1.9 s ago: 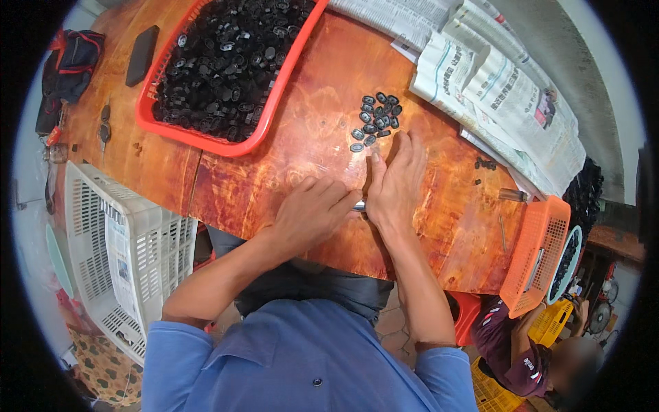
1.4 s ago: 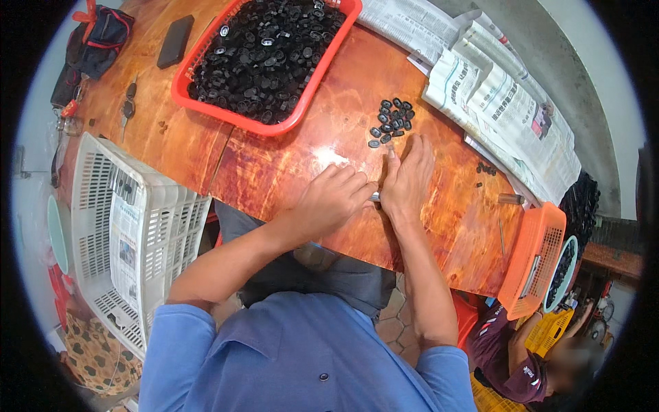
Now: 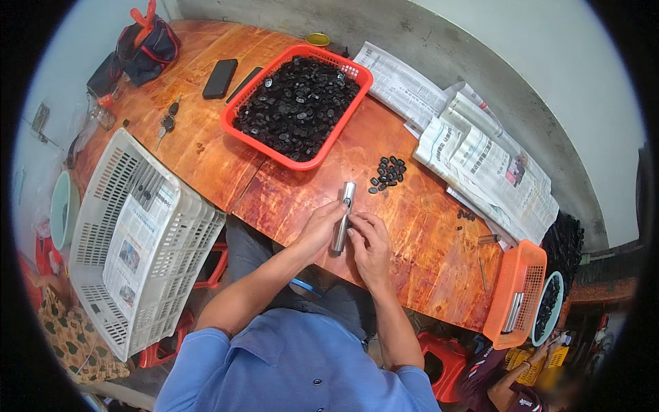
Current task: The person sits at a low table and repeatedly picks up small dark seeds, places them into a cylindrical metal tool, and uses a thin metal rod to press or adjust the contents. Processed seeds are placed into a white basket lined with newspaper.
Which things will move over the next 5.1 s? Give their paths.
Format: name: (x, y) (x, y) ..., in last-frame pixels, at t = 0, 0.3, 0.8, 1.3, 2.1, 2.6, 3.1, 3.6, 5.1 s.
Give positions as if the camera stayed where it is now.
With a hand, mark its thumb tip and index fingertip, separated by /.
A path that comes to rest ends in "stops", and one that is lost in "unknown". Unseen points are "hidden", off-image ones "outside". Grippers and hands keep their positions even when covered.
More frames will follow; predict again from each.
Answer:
silver metal cylinder: (343, 218) (346, 221) (342, 216) (328, 219) (345, 232) (347, 237) (342, 270) (364, 255) (375, 227)
small black oval piece: (373, 191) (373, 191) (373, 191) (375, 191) (377, 216) (352, 223) hidden hidden hidden
left hand: (342, 206)/(352, 205) (347, 209)/(358, 209) (345, 202)/(354, 204) (328, 206)/(340, 206) (346, 225)/(356, 217) (350, 230)/(358, 217) (355, 248)/(359, 263) (366, 257)/(368, 267) (366, 233)/(372, 218)
right hand: (353, 230)/(354, 218) (361, 228)/(360, 220) (360, 216)/(362, 210) (383, 194)/(381, 187) (379, 221)/(382, 212) (358, 230)/(358, 219) (365, 242)/(367, 232) (378, 244)/(380, 232) (385, 232)/(387, 224)

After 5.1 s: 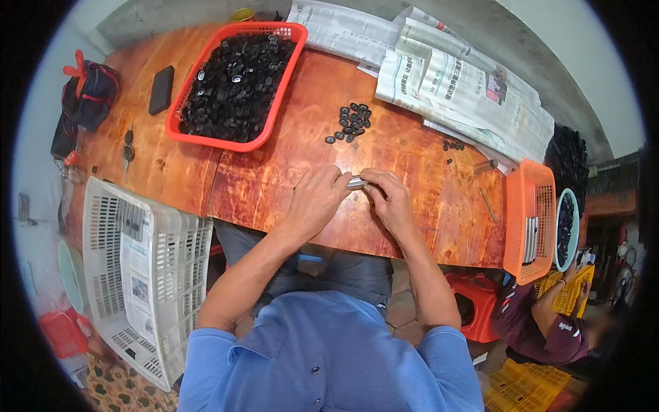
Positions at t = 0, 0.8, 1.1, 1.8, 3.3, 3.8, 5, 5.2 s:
silver metal cylinder: (354, 183) (349, 191) (348, 191) (347, 186) (330, 198) (328, 195) (333, 193) (337, 184)
left hand: (347, 193)/(348, 175) (345, 200)/(345, 183) (344, 203)/(345, 186) (345, 199)/(345, 183) (331, 172)/(345, 186) (324, 169)/(345, 181) (340, 189)/(347, 175) (344, 191)/(347, 180)
right hand: (368, 186)/(367, 177) (357, 154)/(379, 130) stops

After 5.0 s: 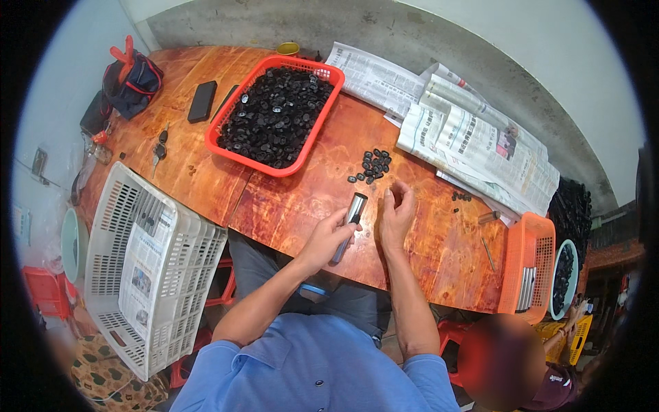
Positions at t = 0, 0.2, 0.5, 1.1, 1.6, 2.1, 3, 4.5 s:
silver metal cylinder: (348, 227) (352, 219) (350, 217) (343, 215) (348, 214) (344, 213) (352, 225) (353, 227)
left hand: (355, 224)/(362, 213) (358, 226)/(362, 216) (347, 219)/(354, 224) (348, 224)/(342, 197) (347, 225)/(345, 197) (346, 217)/(350, 209) (354, 230)/(351, 238) (350, 227)/(358, 234)
right hand: (390, 190)/(396, 184) (389, 191)/(396, 183) (388, 191)/(395, 184) (361, 216)/(363, 205) (354, 220)/(359, 213) (382, 219)/(385, 214) (376, 222)/(377, 217) (371, 230)/(371, 221)

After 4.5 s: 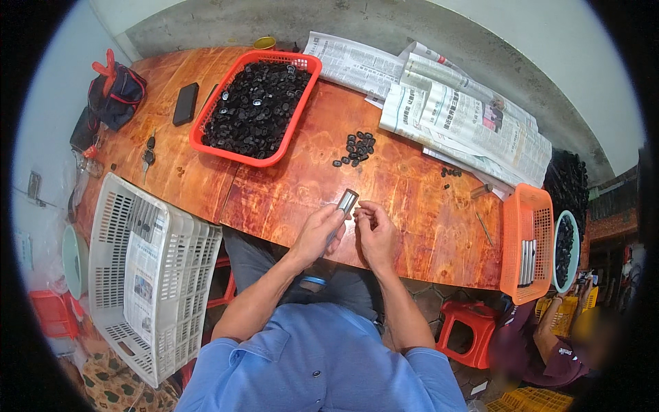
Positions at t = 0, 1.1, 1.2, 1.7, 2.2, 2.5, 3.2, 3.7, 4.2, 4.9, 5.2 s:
silver metal cylinder: (342, 211) (344, 214) (353, 221) (354, 221) (355, 232) (354, 233) (356, 236) (344, 236) (342, 237) stops
small black oval piece: hidden hidden hidden hidden hidden hidden (354, 224) hidden hidden (341, 224) (341, 223)
left hand: (339, 211)/(348, 218) (348, 223)/(350, 210) (351, 230)/(352, 209) (348, 232)/(348, 209) (349, 234)/(351, 223) (343, 233)/(346, 226) (339, 217)/(346, 204) (348, 227)/(352, 218) (346, 230)/(350, 219) (331, 210)/(346, 212) (332, 212)/(342, 216)
right hand: (362, 213)/(361, 204) (361, 214)/(361, 206) (361, 216)/(360, 206) (341, 244)/(349, 212) (339, 242)/(356, 219) (337, 245)/(354, 220) (346, 249)/(340, 239) (332, 258)/(332, 256) (328, 260)/(334, 264) (355, 235)/(331, 244) (357, 234)/(328, 243)

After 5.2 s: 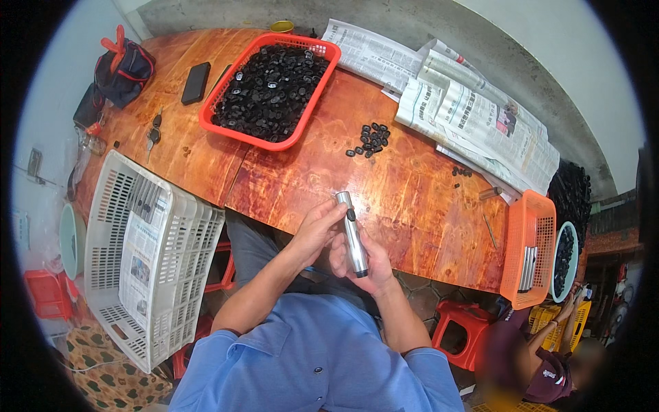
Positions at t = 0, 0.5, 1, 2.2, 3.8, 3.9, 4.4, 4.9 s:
silver metal cylinder: (352, 234) (348, 236) (351, 231) (340, 208) (328, 266) (327, 265) (325, 268) (119, 201)
left hand: (343, 203)/(353, 207) (347, 209)/(354, 209) (355, 247)/(361, 224) (340, 228)/(326, 214) (318, 279)/(310, 268) (318, 279)/(312, 268) (308, 279)/(308, 263) (124, 218)/(117, 211)
right hand: (367, 226)/(336, 234) (360, 231)/(331, 245) (337, 257)/(332, 243) (339, 234)/(346, 229) (330, 282)/(328, 262) (331, 281)/(330, 261) (324, 282)/(319, 252) (366, 205)/(366, 203)

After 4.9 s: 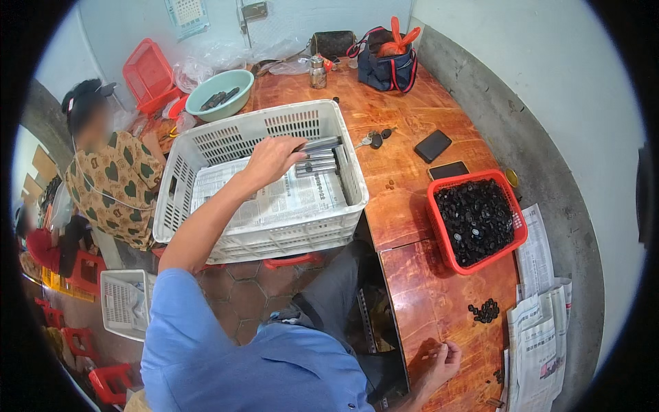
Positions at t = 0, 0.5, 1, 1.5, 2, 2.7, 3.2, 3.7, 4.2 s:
silver metal cylinder: (315, 145) (321, 172) (324, 168) (319, 171) stops
silver metal cylinder: hidden hidden hidden hidden hidden hidden hidden outside (438, 340)
left hand: (305, 160)/(305, 148) (314, 184)/(312, 176) (316, 180)/(313, 171) (302, 176)/(293, 171) (310, 131)/(307, 128) (418, 295)/(422, 291) (417, 297)/(419, 297) (425, 326)/(431, 321) (435, 341)/(443, 328)
right hand: (444, 344)/(445, 342) (433, 344)/(434, 343) (434, 342)/(436, 342) (433, 342)/(432, 341) (423, 336)/(424, 334) outside outside outside (422, 350)/(434, 349)

